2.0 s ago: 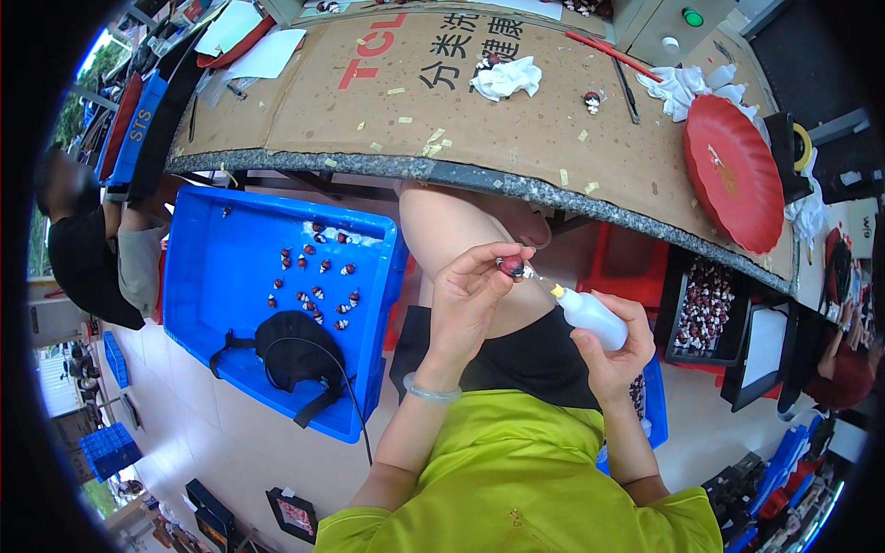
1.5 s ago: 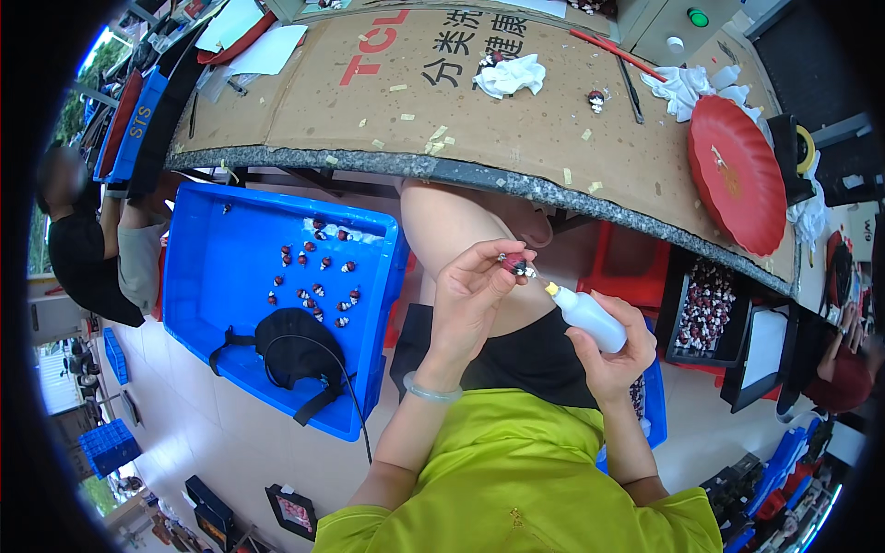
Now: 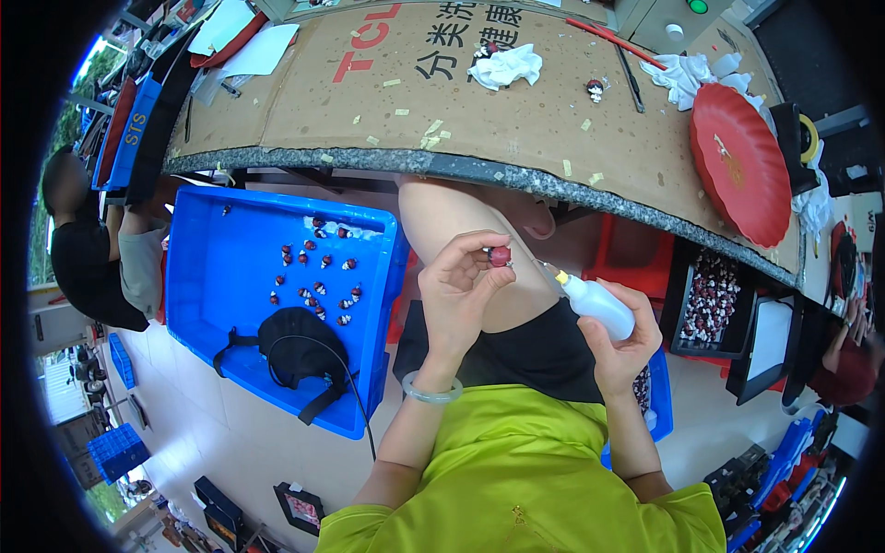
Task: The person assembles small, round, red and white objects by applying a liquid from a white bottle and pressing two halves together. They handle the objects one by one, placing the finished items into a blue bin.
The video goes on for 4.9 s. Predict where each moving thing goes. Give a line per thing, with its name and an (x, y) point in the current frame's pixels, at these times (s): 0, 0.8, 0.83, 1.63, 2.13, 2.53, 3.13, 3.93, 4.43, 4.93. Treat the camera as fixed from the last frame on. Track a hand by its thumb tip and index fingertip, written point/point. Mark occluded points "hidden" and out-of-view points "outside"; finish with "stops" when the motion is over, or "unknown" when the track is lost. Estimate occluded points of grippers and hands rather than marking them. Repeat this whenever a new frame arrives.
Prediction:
white squeeze bottle with yellow nozzle: (599, 306) (588, 311) (587, 311) (584, 311) (582, 313) (582, 312) (632, 245) (598, 94) (578, 73) (581, 64)
small red and white figurine: (499, 256) (503, 256) (503, 256) (509, 259) (509, 259) (509, 258) (499, 255) (544, 245) (568, 256) (511, 343)
left hand: (514, 269)/(502, 236) (499, 263)/(518, 241) (499, 263)/(518, 241) (502, 268)/(522, 244) (501, 268)/(519, 243) (499, 267)/(518, 244) (478, 252)/(513, 243) (546, 252)/(545, 227) (575, 266)/(572, 233) (518, 357)/(519, 314)
right hand: (580, 319)/(606, 285) (567, 323)/(594, 287) (566, 323)/(594, 287) (563, 322)/(593, 287) (561, 323)/(591, 290) (561, 323)/(590, 291) (613, 253)/(638, 215) (581, 119)/(609, 113) (561, 98)/(586, 95) (557, 90)/(594, 76)

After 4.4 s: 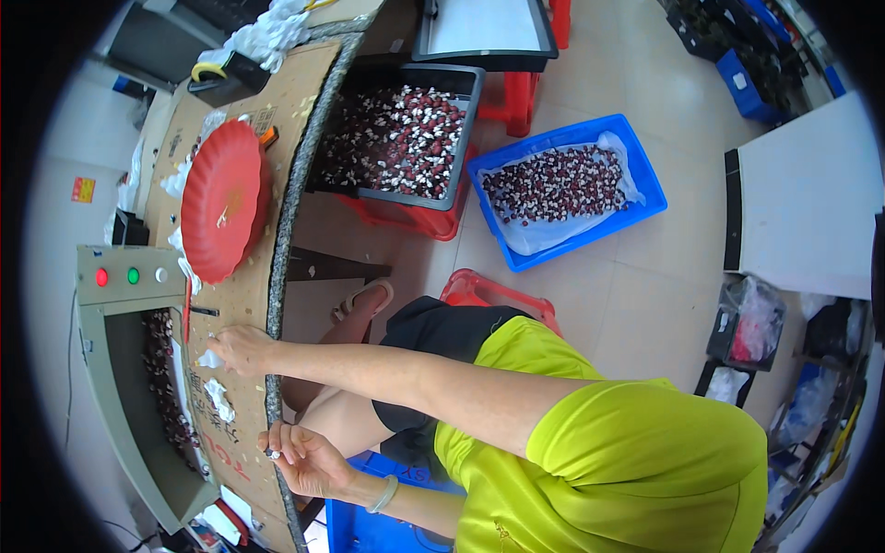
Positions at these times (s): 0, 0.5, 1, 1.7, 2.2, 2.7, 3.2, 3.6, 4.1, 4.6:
white squeeze bottle with yellow nozzle: (210, 359) (206, 352) (214, 353) (225, 334) (228, 334) (230, 339) (232, 344) (235, 332) stops
small red and white figurine: (271, 453) (285, 533) (318, 532) (317, 495) (284, 512) (282, 501) hidden hidden hidden hidden
left hand: (272, 455)/(262, 447) (279, 524)/(262, 520) (310, 528)/(295, 522) (323, 478)/(317, 460) (296, 496)/(293, 484) (296, 486)/(293, 475) (371, 503)/(376, 507) (250, 501)/(239, 500) (174, 404)/(172, 400) (180, 405)/(173, 403)
right hand: (230, 366)/(223, 350) (227, 363)/(211, 338) (233, 370)/(214, 337) (245, 349)/(216, 323) (246, 350)/(216, 319) unknown

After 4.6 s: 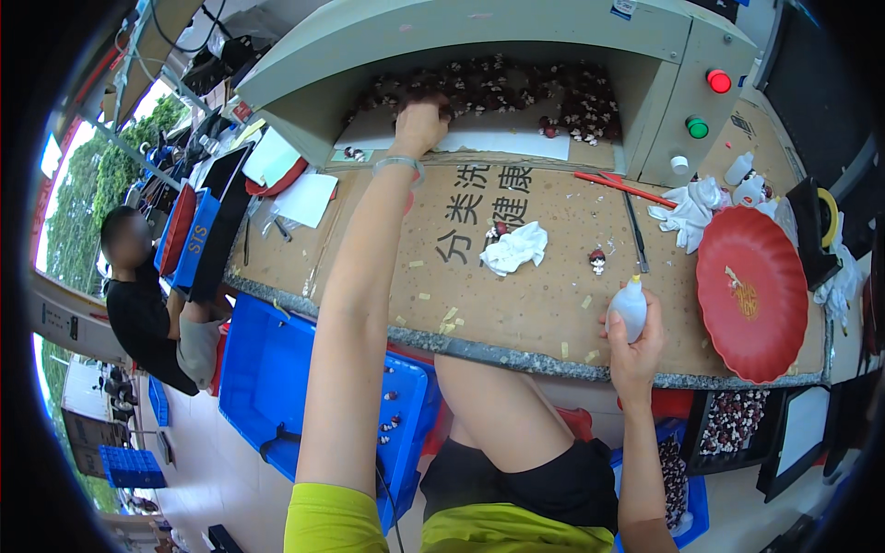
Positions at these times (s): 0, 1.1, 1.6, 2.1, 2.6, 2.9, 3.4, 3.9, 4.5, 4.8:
white squeeze bottle with yellow nozzle: (628, 310) (623, 322) (631, 319) (626, 323) (623, 351) (612, 353) (595, 334) (608, 328) (603, 325) (608, 350)
small red and white figurine: hidden (491, 67) (530, 343) (552, 335) (544, 322) (534, 326) (513, 318) (508, 315) (521, 312) (533, 322)
left hand: (443, 118)/(442, 104) (492, 71)/(484, 54) (534, 349)/(526, 309) (553, 345)/(542, 307) (545, 332)/(545, 310) (535, 334)/(536, 309) (510, 325)/(508, 300) (504, 322)/(507, 296) (523, 323)/(523, 299) (531, 329)/(536, 308)
right hand: (613, 314)/(627, 292) (609, 325)/(623, 304) (624, 323)/(643, 286) (615, 332)/(639, 294) (605, 362)/(630, 334) (596, 361)/(619, 334) (584, 349)/(602, 316) (594, 344)/(609, 303) (594, 344)/(619, 308) (589, 360)/(613, 331)

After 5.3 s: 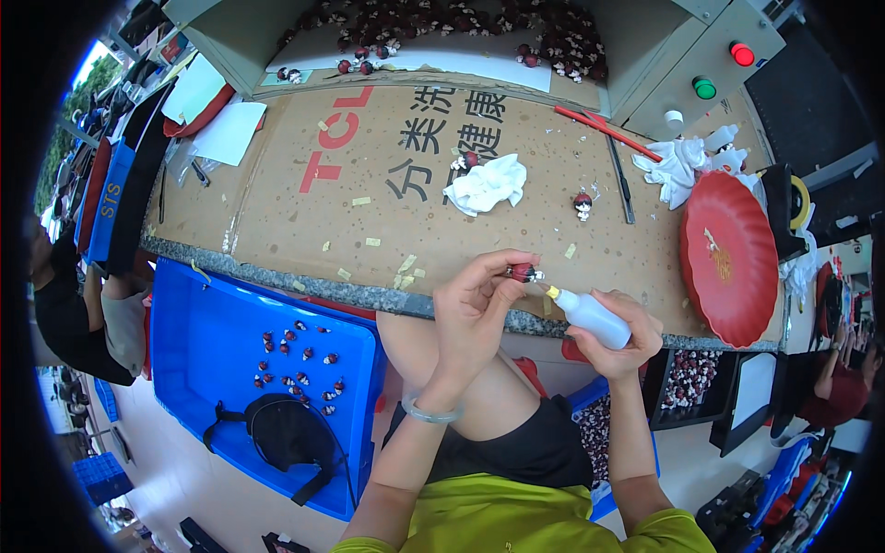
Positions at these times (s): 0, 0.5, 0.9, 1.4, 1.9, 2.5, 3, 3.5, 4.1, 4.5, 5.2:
right hand: (570, 326)/(598, 293) (570, 323)/(596, 292) (570, 328)/(596, 297) (568, 330)/(593, 300) (569, 329)/(595, 301) (570, 331)/(594, 301) (570, 330)/(595, 301) (570, 329)/(596, 301) (573, 330)/(601, 302) (573, 329)/(598, 299) (588, 322)/(614, 289)

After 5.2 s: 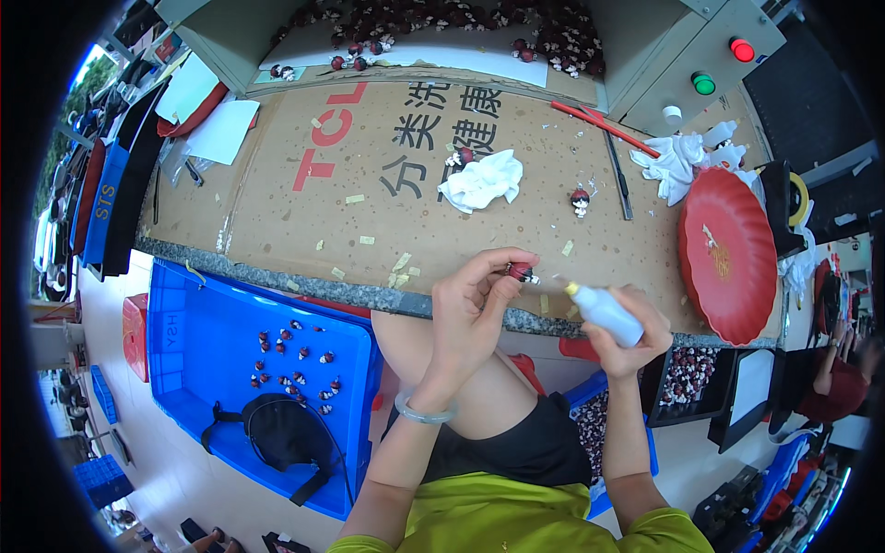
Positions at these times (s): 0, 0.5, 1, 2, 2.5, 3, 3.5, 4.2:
white squeeze bottle with yellow nozzle: (607, 314) (619, 250) stops
small red and white figurine: (523, 272) (507, 273) (511, 406) (515, 438) (511, 441) (512, 439) (518, 426) (514, 431)
left hand: (514, 277)/(527, 257) (508, 280)/(517, 248) (509, 394)/(527, 351) (535, 438)/(524, 416) (532, 439)/(522, 420) (534, 440)/(523, 419) (519, 437)/(524, 402) (511, 436)/(524, 425)
right hand: (587, 318)/(613, 285) (621, 259)/(654, 235) (518, 413)/(514, 386) (516, 437)/(521, 428) (514, 438)/(517, 431) (516, 439)/(519, 429) (521, 436)/(529, 417) (531, 432)/(505, 405)

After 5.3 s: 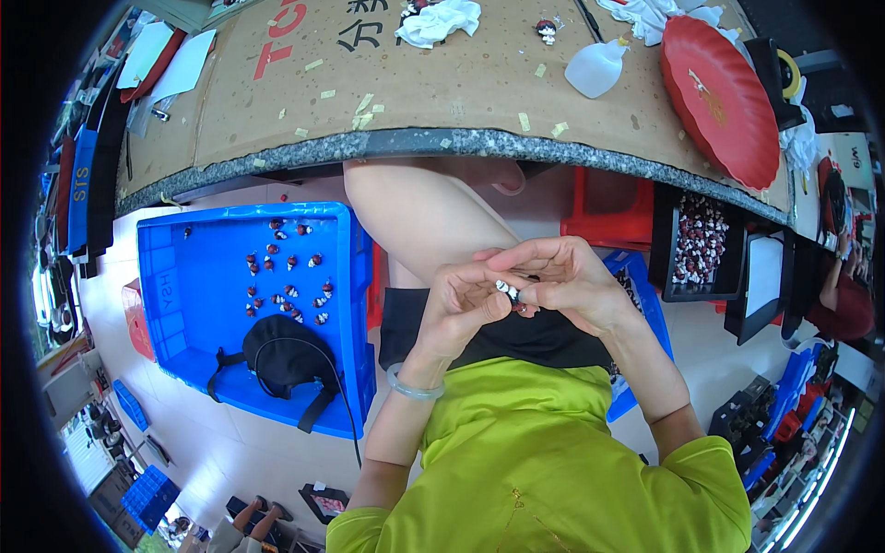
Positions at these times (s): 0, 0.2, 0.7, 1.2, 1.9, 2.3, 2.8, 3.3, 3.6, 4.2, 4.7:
small red and white figurine: (509, 292) (511, 301) (513, 304) (518, 320) (512, 313) (510, 304) (509, 296) (514, 296) (514, 295) (516, 299) (515, 306)
left hand: (508, 302)/(526, 287) (508, 312)/(524, 296) (511, 312)/(528, 301) (514, 333)/(530, 320) (508, 324)/(524, 312) (505, 311)/(524, 306) (500, 291)/(526, 295) (504, 291)/(526, 303) (508, 290)/(528, 299) (512, 305)/(532, 300) (513, 319)/(533, 301)
right hand: (528, 298)/(496, 264) (525, 309)/(497, 274) (523, 307)/(502, 276) (531, 325)/(492, 289) (527, 322)/(490, 280) (518, 307)/(488, 275) (518, 300)/(487, 274) (530, 308)/(491, 267) (531, 307)/(491, 267) (529, 308)/(494, 269) (532, 317)/(492, 269)

